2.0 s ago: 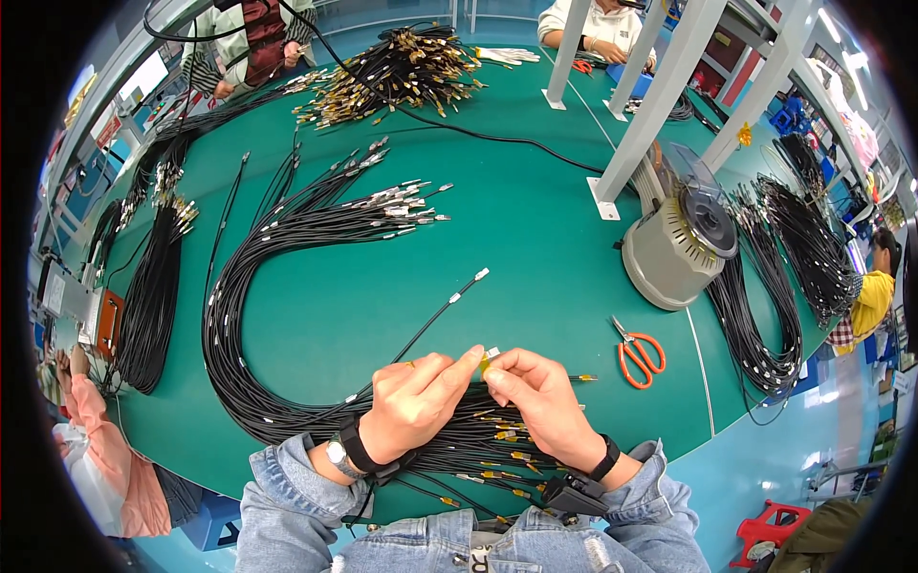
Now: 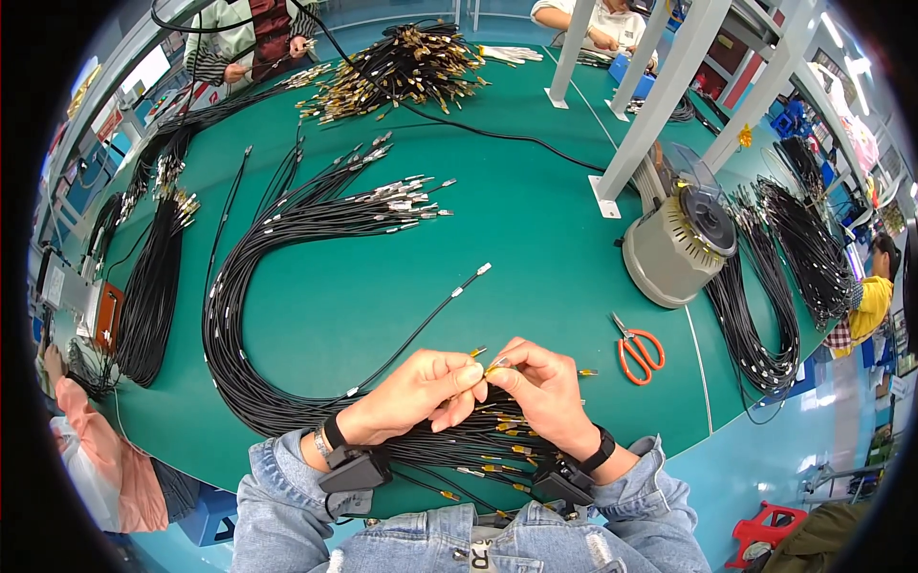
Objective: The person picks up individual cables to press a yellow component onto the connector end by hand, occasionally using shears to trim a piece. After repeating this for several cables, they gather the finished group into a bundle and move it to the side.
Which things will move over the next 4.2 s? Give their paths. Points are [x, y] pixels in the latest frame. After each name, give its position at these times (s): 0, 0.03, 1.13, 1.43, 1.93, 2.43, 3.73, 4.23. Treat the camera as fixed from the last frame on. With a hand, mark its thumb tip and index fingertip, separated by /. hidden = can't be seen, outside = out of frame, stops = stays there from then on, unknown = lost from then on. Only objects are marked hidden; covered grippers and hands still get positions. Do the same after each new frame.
black cable with metal connector: [485, 372] [485, 372] [551, 374] stops
black cable with metal connector: [426, 325] [426, 325] [428, 312] [447, 295] [502, 329] [523, 370] [523, 369] [526, 353]
small piece of yellow tape: [491, 370] [491, 369] [586, 373] stops
small piece of yellow tape: hidden hidden hidden hidden hidden hidden [726, 252] [712, 267]
left hand: [477, 362]/[476, 398] [477, 365]/[475, 402] [419, 322]/[412, 311] [441, 302]/[430, 290] [507, 331]/[498, 326] [525, 368]/[514, 364] [527, 369]/[517, 362] [526, 356]/[525, 348]
right hand: [494, 372]/[489, 368] [494, 375]/[490, 371] [557, 329]/[541, 334] [553, 338]/[537, 342] [669, 301]/[654, 298] [738, 240]/[726, 251] [732, 240]/[730, 247] [716, 268]/[709, 274]

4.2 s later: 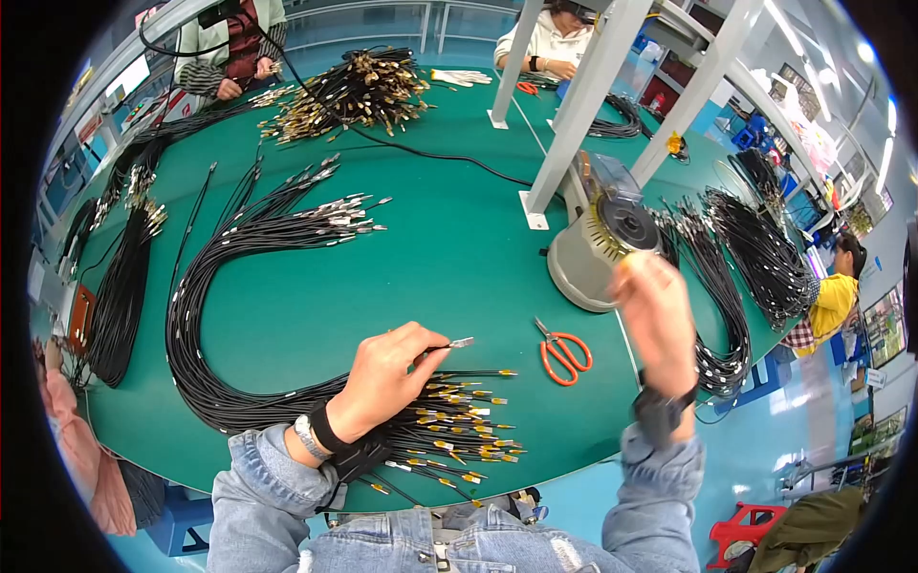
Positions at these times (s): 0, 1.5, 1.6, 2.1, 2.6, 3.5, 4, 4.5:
black cable with metal connector: [432, 348] [445, 356] [445, 356] [446, 359] [446, 354] [442, 359] [445, 362] [446, 376]
small piece of yellow tape: [624, 265] [455, 354] [456, 354] [457, 361] [456, 353] [454, 356] [456, 359] [454, 375]
left hand: [440, 354]/[438, 347] [443, 364]/[440, 357] [443, 364]/[439, 356] [437, 368]/[458, 349] [437, 361]/[445, 339] [440, 359]/[434, 364] [441, 354]/[443, 376] [446, 367]/[443, 400]
right hand: [627, 266]/[621, 273] [459, 361]/[462, 359] [459, 361]/[462, 359] [462, 363]/[461, 361] [464, 366]/[459, 360] [456, 368]/[454, 367] stops

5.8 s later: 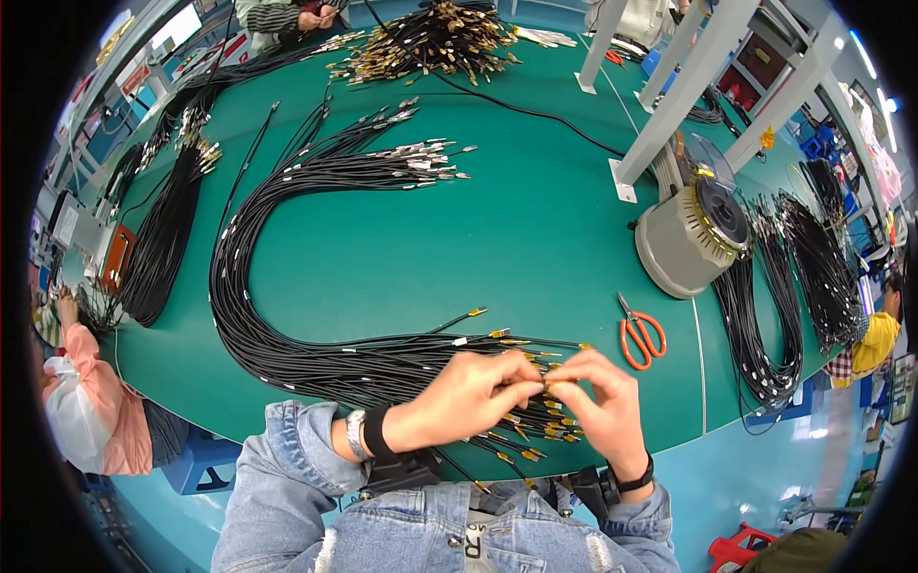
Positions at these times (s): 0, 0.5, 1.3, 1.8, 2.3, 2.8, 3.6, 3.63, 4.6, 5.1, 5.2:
bundle of black cables with yellow and silver ends: [229, 279] [229, 279] [248, 262] [251, 262] [256, 262] [256, 261] [228, 281] [225, 285] [268, 266] [265, 239] [249, 231]
left hand: [534, 389]/[532, 382] [521, 408]/[526, 376] [390, 434]/[426, 353] [394, 422]/[410, 332] [389, 445]/[425, 379] [387, 442]/[423, 389] [398, 414]/[423, 380] [400, 410]/[423, 374] [284, 160]/[264, 170] [339, 192]/[330, 149] [346, 190]/[341, 142]
right hand: [553, 390]/[548, 377] [569, 398]/[572, 378] [606, 387]/[604, 374] [533, 439]/[529, 411] [542, 455]/[538, 430] [548, 458]/[544, 431] [532, 456]/[524, 412] [527, 455]/[517, 409] [462, 454]/[448, 423] [448, 457]/[438, 428] [444, 458]/[433, 428]

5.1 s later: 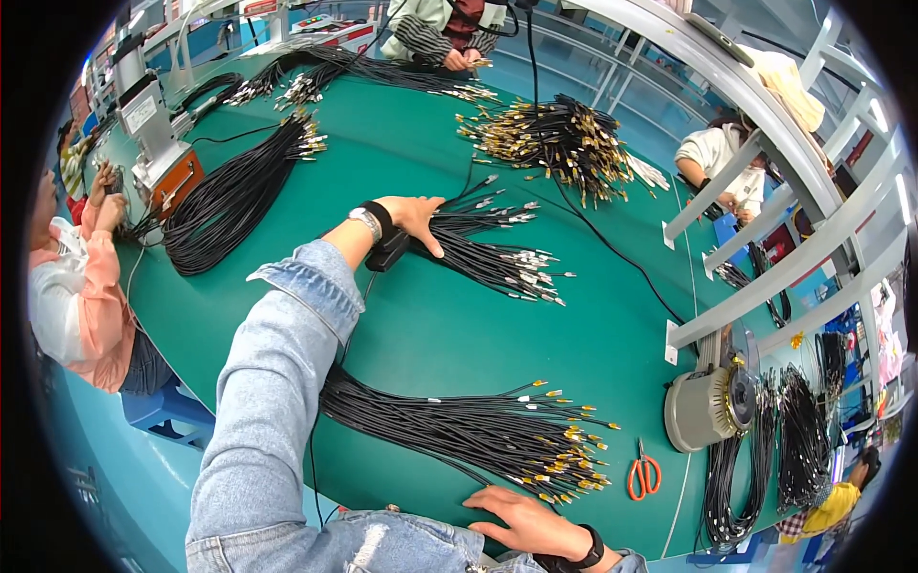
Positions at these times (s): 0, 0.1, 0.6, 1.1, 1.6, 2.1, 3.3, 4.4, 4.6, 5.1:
bundle of black cables with yellow and silver ends: [337, 258] [325, 243] [324, 254] [289, 378] [283, 352] [313, 268] [432, 258] [388, 348] [403, 335] [411, 319]
left hand: [436, 257]/[436, 207] [443, 259]/[449, 206] [431, 302]/[446, 271] [418, 308]/[429, 289] [414, 306]/[426, 282] [434, 395]/[458, 373] [478, 170]/[469, 177] [396, 469]/[453, 430] [438, 459]/[480, 418] [504, 419]/[501, 386]
right hand: [473, 530]/[468, 504] [471, 531]/[465, 504] [451, 526]/[442, 491] [448, 451]/[440, 396] [454, 440]/[455, 410] [539, 287]/[547, 272] [512, 327]/[541, 280] [523, 509]/[528, 471] [487, 532]/[483, 496] [564, 426]/[562, 416]

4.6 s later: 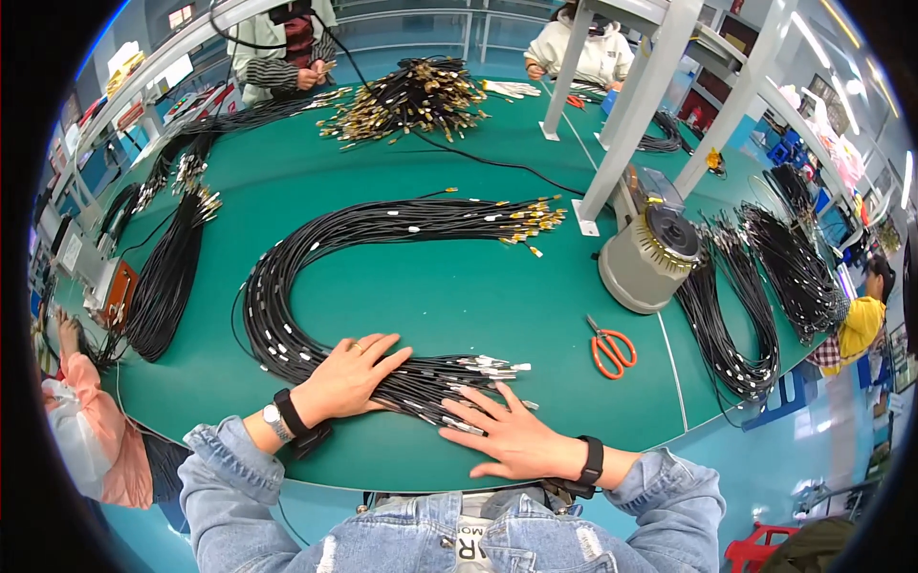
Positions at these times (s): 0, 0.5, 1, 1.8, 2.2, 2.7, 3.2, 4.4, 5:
bundle of black cables with yellow and silver ends: [273, 286] [294, 283] [327, 267] [300, 292] stops
black cable with metal connector: hidden hidden hidden [467, 357] [457, 364] [470, 377] [397, 407] stops
left hand: [396, 412]/[410, 356] [446, 353]/[425, 323] [366, 411]/[357, 353] [372, 399]/[362, 351] [438, 379]/[441, 365] [460, 384]/[457, 373] [495, 410]/[496, 400] [486, 407]/[486, 402] [484, 406]/[481, 400]
right hand: [473, 468]/[447, 430] [504, 337]/[499, 328] [516, 343]/[520, 338] [529, 335]/[535, 329] [545, 340]/[549, 334] [538, 389]/[533, 383] [658, 316]/[653, 309] [692, 281]/[685, 276] [704, 246]/[705, 253]

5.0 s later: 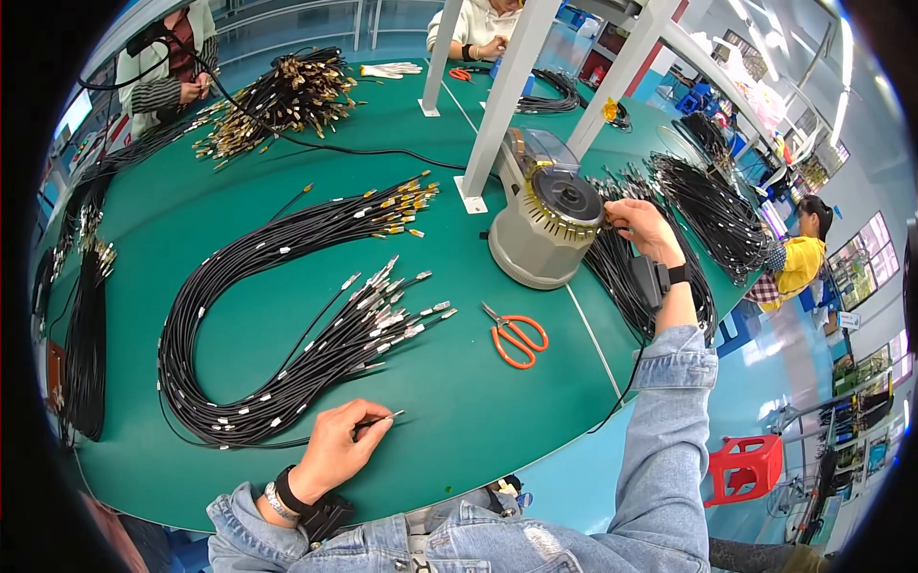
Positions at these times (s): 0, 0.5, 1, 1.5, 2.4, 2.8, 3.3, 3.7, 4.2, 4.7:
black cable with metal connector: [294, 444] [279, 448] [275, 455] [274, 456] [275, 455] [271, 456] [271, 457] [271, 446] stops
small piece of yellow tape: [602, 212] [511, 289] [372, 396] stops
left hand: [386, 425]/[382, 419] [372, 403]/[374, 396] [360, 402]/[370, 394] unknown
right hand: [608, 203]/[609, 211] [519, 297]/[517, 299] [376, 404]/[376, 398] [368, 402]/[371, 398] [372, 401]/[376, 399] [373, 408]/[372, 397] [373, 415]/[374, 406] stops

